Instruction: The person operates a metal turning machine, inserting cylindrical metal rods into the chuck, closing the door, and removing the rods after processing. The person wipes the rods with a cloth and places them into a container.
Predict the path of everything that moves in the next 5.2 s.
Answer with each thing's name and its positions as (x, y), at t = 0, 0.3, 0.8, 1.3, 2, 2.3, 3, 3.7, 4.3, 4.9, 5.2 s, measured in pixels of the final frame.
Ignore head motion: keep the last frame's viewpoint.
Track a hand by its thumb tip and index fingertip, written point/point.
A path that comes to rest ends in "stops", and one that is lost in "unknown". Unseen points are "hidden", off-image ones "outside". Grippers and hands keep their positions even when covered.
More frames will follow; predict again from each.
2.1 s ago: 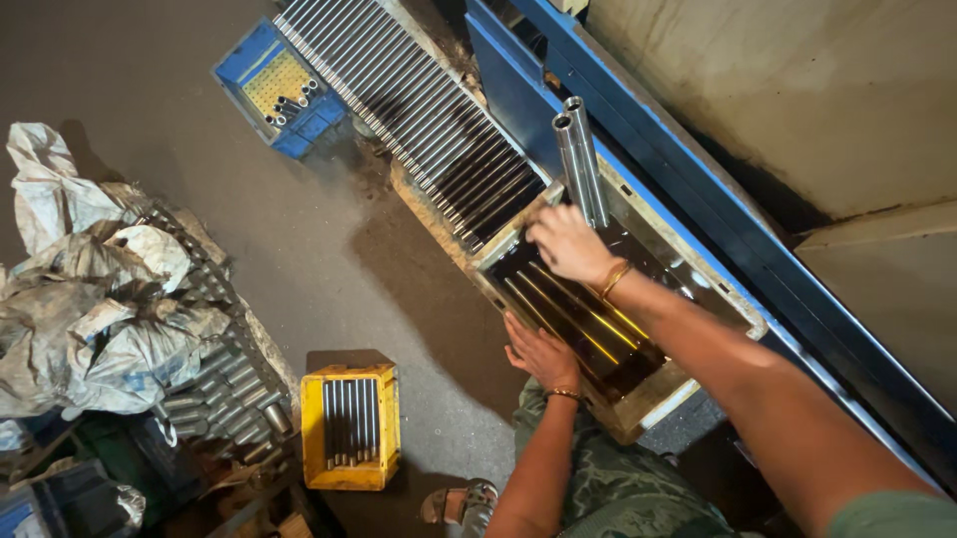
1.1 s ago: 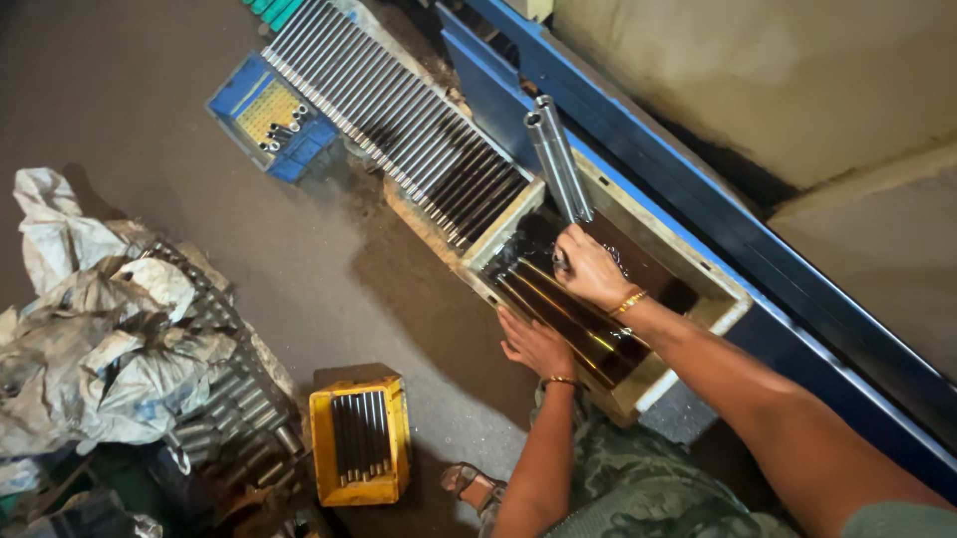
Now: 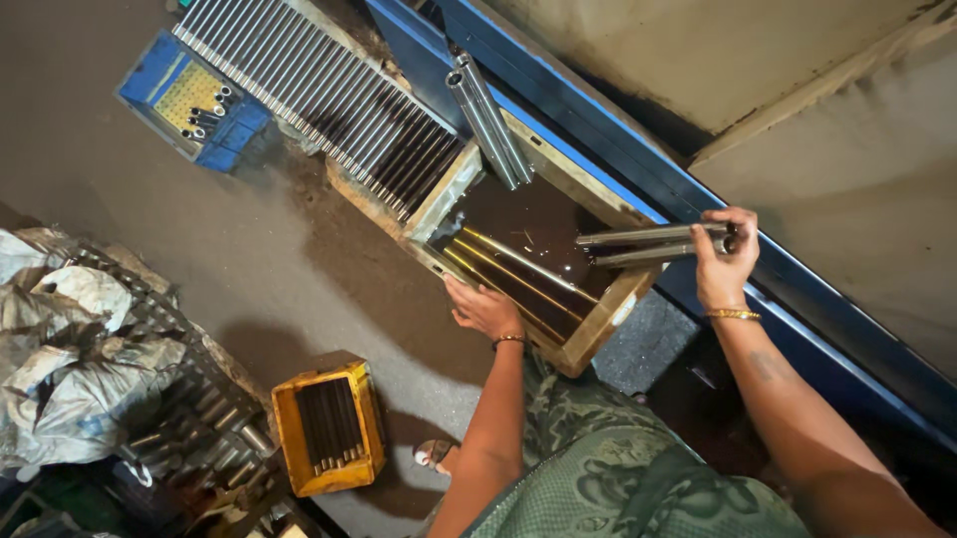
pair of steel tubes: (516, 276) (516, 276) (516, 276) (520, 276) (519, 265) (519, 259) (460, 160) (451, 167) stops
single steel tube: (501, 288) (501, 288) (501, 288) (501, 288) (501, 288) (501, 288) (501, 288) (501, 288) (514, 285) (553, 292) (596, 287)
right hand: (692, 223)/(715, 217) (693, 242)/(726, 231) (704, 267)/(740, 239) (486, 268)/(466, 243) (472, 235)/(466, 216) (475, 228)/(473, 214) (418, 141)/(420, 125) (441, 206)/(429, 202) (463, 261)/(454, 244) (532, 277)/(539, 261) (614, 296)/(630, 291)

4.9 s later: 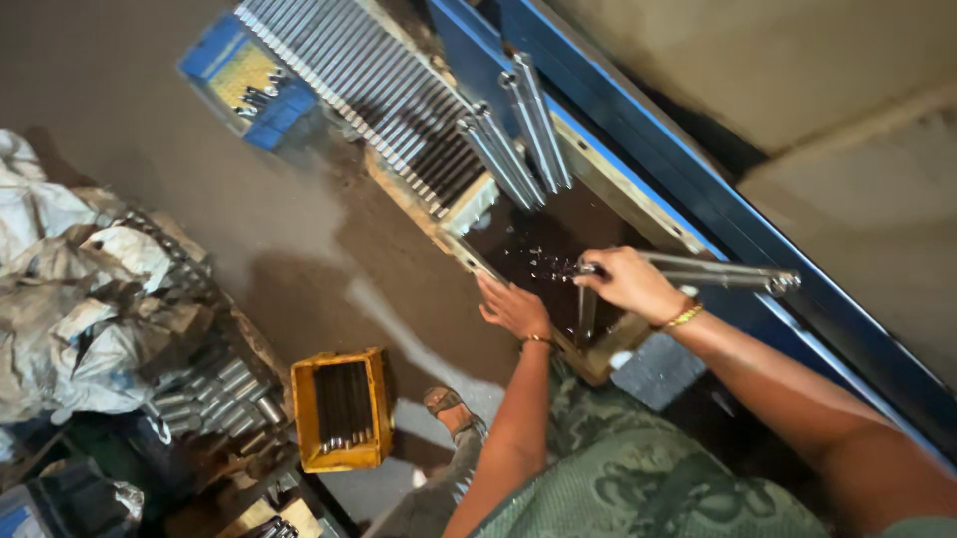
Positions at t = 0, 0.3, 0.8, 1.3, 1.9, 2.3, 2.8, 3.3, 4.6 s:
pair of steel tubes: (501, 158) (501, 158) (501, 158) (501, 158) (501, 158) (478, 209) (524, 184) (513, 191) (533, 176)
single steel tube: (586, 299) (645, 302) (676, 313) (684, 305) (693, 307) (685, 309) (684, 305) (670, 309) (682, 304)
single steel tube: (529, 134) (529, 134) (529, 134) (529, 134) (529, 134) (529, 134) (529, 134) (591, 174) (544, 172)
left hand: (513, 284)/(479, 274) (512, 285)/(476, 272) (514, 288)/(478, 273) (513, 291)/(474, 276) (514, 278)/(466, 274) (449, 174)/(418, 178) (507, 145)/(481, 135) (603, 173)/(589, 142) (546, 156)/(517, 141)
right hand: (577, 283)/(585, 267) (664, 310)/(681, 306) (707, 342)/(724, 346) (724, 330)/(738, 333) (738, 327)/(773, 308) (733, 330)/(770, 310) (731, 326)/(765, 307) (725, 329)/(753, 305) (734, 326)/(757, 304)

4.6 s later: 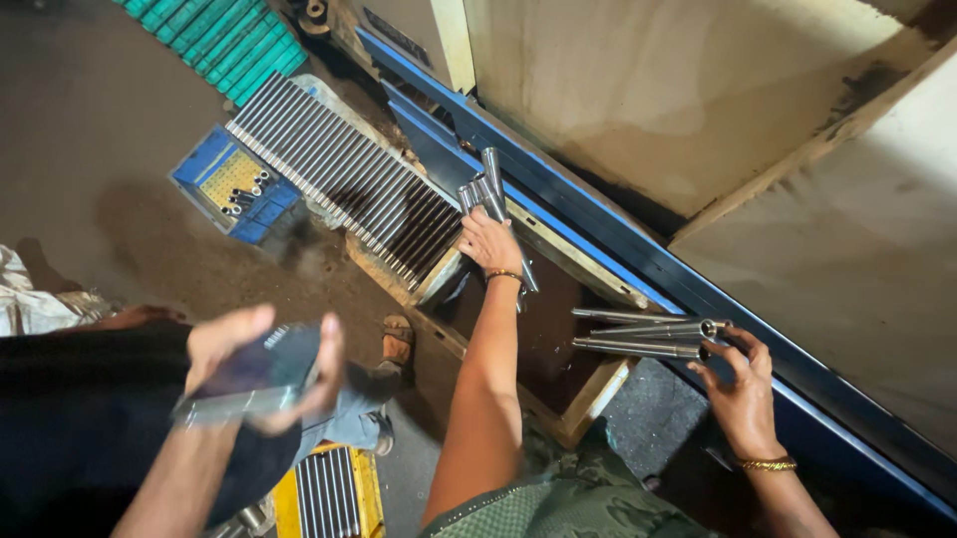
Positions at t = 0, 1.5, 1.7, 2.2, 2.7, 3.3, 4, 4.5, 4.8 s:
pair of steel tubes: (495, 239) (510, 222) stops
single steel tube: (641, 348) (649, 316) stops
single steel tube: (505, 235) (512, 209) stops
dark grey cloth: hidden hidden hidden hidden outside outside outside outside (857, 512)
left hand: (506, 220)/(479, 208) (477, 262)/(442, 254) (504, 264)/(482, 248) (609, 279)/(563, 249) (841, 383)/(809, 337) (853, 429)/(875, 397) outside outside (856, 505)/(835, 503)
right hand: (691, 366)/(708, 344) (723, 382)/(728, 339) (742, 387)/(752, 346) outside outside outside outside outside outside

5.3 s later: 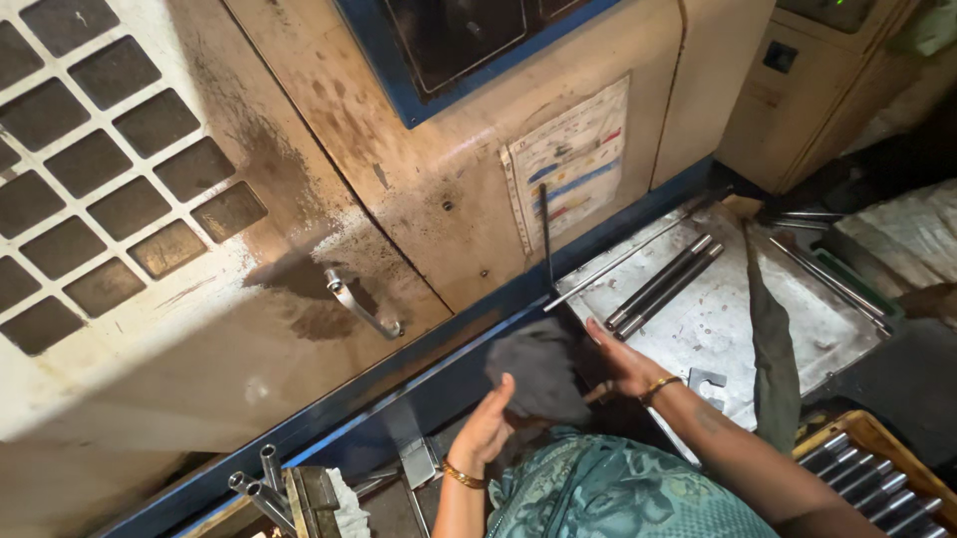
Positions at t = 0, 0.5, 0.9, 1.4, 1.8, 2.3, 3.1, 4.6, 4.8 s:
dark grey cloth: (535, 377) (548, 354) (517, 387) (427, 387) (505, 395) (497, 378) (523, 374) (503, 356) (505, 378)
left hand: (508, 379)/(531, 386) (478, 392)/(436, 369) (481, 379)/(510, 346) (392, 371)/(416, 343) (468, 381)/(496, 357) (462, 375)/(490, 369) (487, 364)/(513, 351) (436, 368)/(480, 348) (456, 367)/(489, 357)
right hand: (592, 327)/(586, 329) (547, 339)/(550, 347) (527, 349)/(490, 377) (534, 406)/(511, 380) (545, 325)/(521, 328) (495, 382)/(482, 395) (502, 425)/(480, 391) (513, 425)/(482, 359) (501, 429)/(473, 375)

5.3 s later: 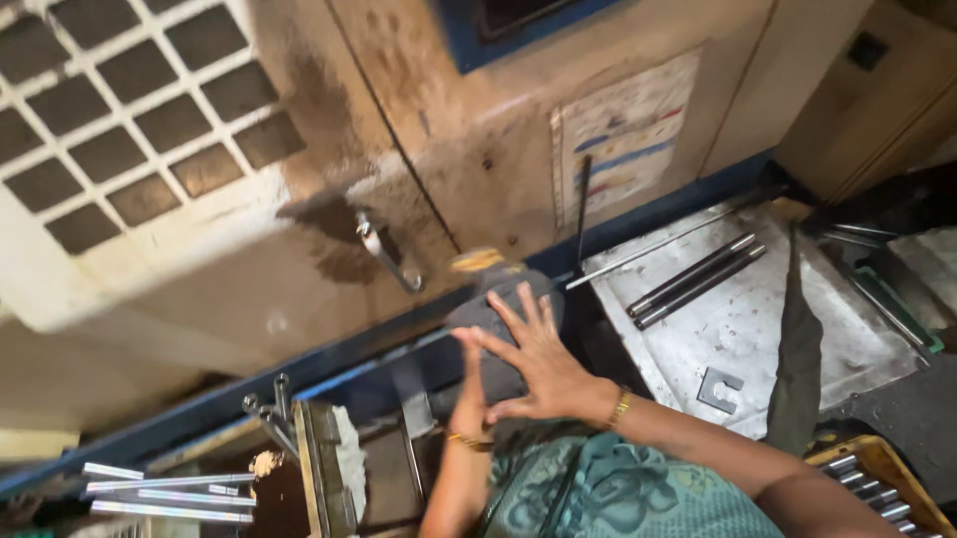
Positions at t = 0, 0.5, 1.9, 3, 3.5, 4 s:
dark grey cloth: (504, 317) (537, 347) (501, 361) (452, 374) (548, 346) (810, 310)
left hand: (447, 336)/(507, 308) (529, 360)/(554, 335) (484, 357)/(502, 333) (429, 337)/(452, 322) (525, 324)/(564, 312) (439, 318)/(447, 303)
right hand: (504, 408)/(494, 331) (538, 344)/(539, 311) (502, 409)/(503, 375) (536, 346)/(527, 312) (547, 317)/(550, 313) (843, 274)/(822, 281)

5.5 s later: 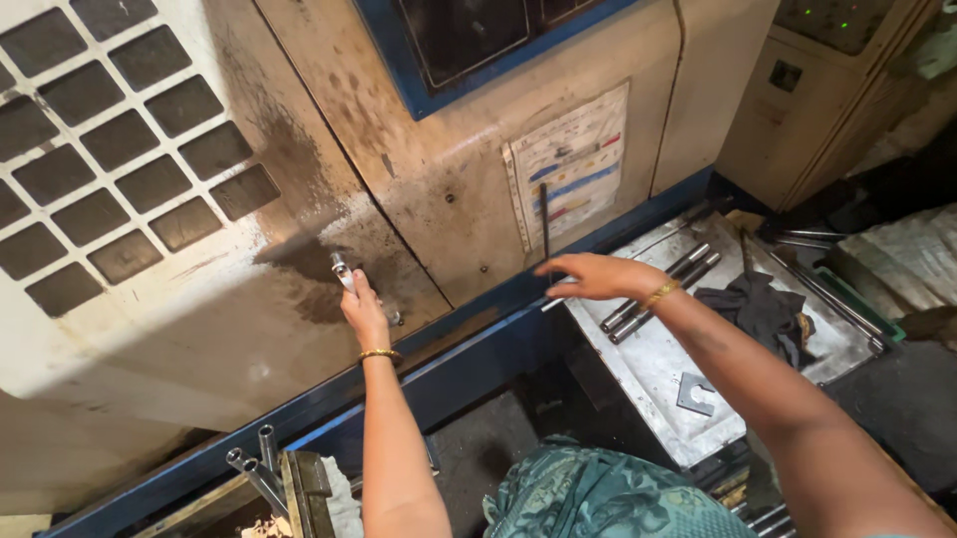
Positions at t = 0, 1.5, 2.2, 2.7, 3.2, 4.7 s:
sliding machine door with grid window and handle: (224, 250) (92, 352) outside outside outside outside
left hand: (357, 272)/(369, 283) (269, 352)/(265, 357) (169, 408)/(180, 407) (172, 408)/(181, 409) (179, 406)/(189, 408) (204, 446)/(210, 443)
right hand: (551, 297)/(539, 274) (385, 177)/(369, 142) unknown

